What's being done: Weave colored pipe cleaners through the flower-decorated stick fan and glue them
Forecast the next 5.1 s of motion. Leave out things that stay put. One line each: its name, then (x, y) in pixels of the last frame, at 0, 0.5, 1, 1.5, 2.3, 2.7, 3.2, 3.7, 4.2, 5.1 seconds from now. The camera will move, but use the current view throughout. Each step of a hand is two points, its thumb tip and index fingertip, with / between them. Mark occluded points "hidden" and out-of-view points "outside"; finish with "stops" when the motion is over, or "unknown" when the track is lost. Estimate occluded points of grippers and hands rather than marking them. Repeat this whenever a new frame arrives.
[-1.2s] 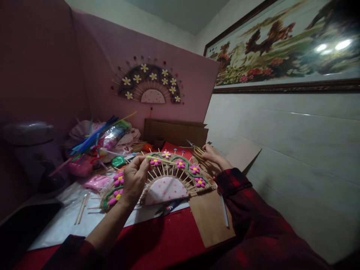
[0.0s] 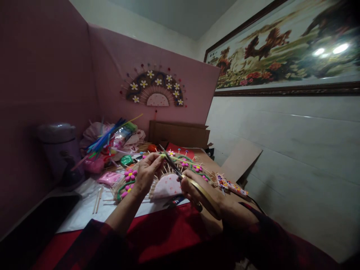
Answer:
long yellow-green pipe cleaner: (179, 160) (183, 167) (183, 169) (180, 170) (175, 172) stops
gold-handled scissors: (188, 182) (187, 182) (186, 181) (178, 178) (201, 150) (200, 152) (200, 155) (199, 160) stops
small yellow-green pipe cleaner piece: hidden hidden hidden (160, 158) (157, 154) (158, 155) (166, 160) (163, 159) (167, 161) (168, 162)
left hand: (164, 157)/(164, 161) (168, 160)/(168, 167) (167, 160)/(165, 168) (162, 158)/(159, 165) (159, 155)/(157, 159) (160, 156)/(158, 161) (167, 160)/(166, 166) (167, 161)/(165, 164) (169, 162)/(168, 167) (168, 162)/(168, 167)
right hand: (181, 178)/(183, 185) (180, 179)/(179, 184) (180, 177)/(176, 186) (172, 172)/(170, 183) (202, 153)/(200, 149) unknown

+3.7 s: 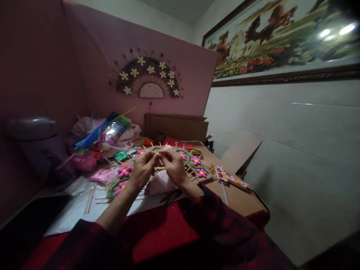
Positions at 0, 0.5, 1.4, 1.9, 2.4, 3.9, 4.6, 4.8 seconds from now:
flower-decorated stick fan: (164, 167) (164, 167) (164, 167) (164, 167) (164, 167) (175, 149) stops
left hand: (161, 155)/(159, 159) (163, 156)/(163, 162) (162, 156)/(163, 162) (161, 159)/(161, 166) (155, 163)/(159, 161) (153, 155)/(156, 165) (162, 171)/(158, 172) unknown
right hand: (160, 154)/(156, 152) (168, 159)/(162, 159) (164, 158)/(163, 161) (163, 159)/(163, 163) (172, 152)/(170, 156) (185, 145)/(185, 147) stops

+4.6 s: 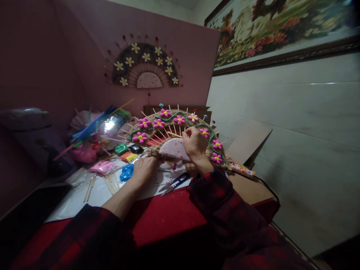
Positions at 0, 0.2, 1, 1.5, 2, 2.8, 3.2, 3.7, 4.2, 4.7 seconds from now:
flower-decorated stick fan: (174, 135) (173, 135) (169, 134) (161, 149) (157, 158) stops
right hand: (185, 132)/(185, 134) (185, 132)/(185, 134) (182, 130)/(183, 132) (165, 147)/(165, 148) (162, 151)/(164, 151) (157, 149)/(156, 151) (159, 149)/(158, 151) (157, 148)/(159, 150) (157, 148)/(161, 148) (156, 151)/(165, 148)

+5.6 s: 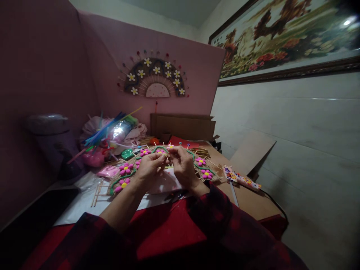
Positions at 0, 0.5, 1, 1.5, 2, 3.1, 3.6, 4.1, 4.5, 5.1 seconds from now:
small yellow-green pipe cleaner piece: (168, 154) (166, 157) (166, 157) (165, 162) (165, 164) (167, 160) (166, 159) (168, 158) stops
left hand: (170, 155)/(168, 159) (168, 158)/(167, 163) (167, 159)/(167, 165) (169, 164)/(165, 170) (168, 167)/(164, 173) (168, 162)/(167, 167) (166, 162)/(167, 167) (168, 160)/(167, 166) (169, 158)/(168, 161) (168, 159)/(168, 163)
right hand: (172, 155)/(168, 153) (169, 156)/(165, 158) (169, 160)/(168, 163) (168, 163)/(168, 168) (166, 165)/(168, 170) (169, 162)/(170, 166) (169, 161)/(170, 166) (169, 161)/(170, 165) (168, 159)/(168, 164) (169, 158)/(171, 164)

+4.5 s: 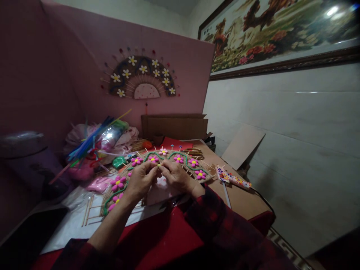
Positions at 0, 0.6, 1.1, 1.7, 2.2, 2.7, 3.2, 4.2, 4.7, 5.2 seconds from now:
floral-patterned glue gun: (231, 178) (231, 178) (231, 178) (226, 174) (237, 161) (203, 172) (186, 179) stops
small yellow-green pipe cleaner piece: (159, 165) (160, 164) (156, 164) (162, 167) (163, 169) (165, 172) stops
left hand: (161, 168)/(161, 170) (160, 168)/(161, 172) (158, 164)/(157, 164) (165, 169)/(163, 167) (165, 170)/(162, 168) (164, 172)/(164, 170) (165, 174)/(163, 172) (165, 169)/(166, 171) stops
right hand: (160, 168)/(161, 173) (162, 167)/(163, 173) (187, 161)/(187, 166) (225, 180)/(222, 169) (233, 167)/(230, 163) (204, 182)/(203, 195) (186, 189)/(186, 208) (185, 190)/(185, 212) stops

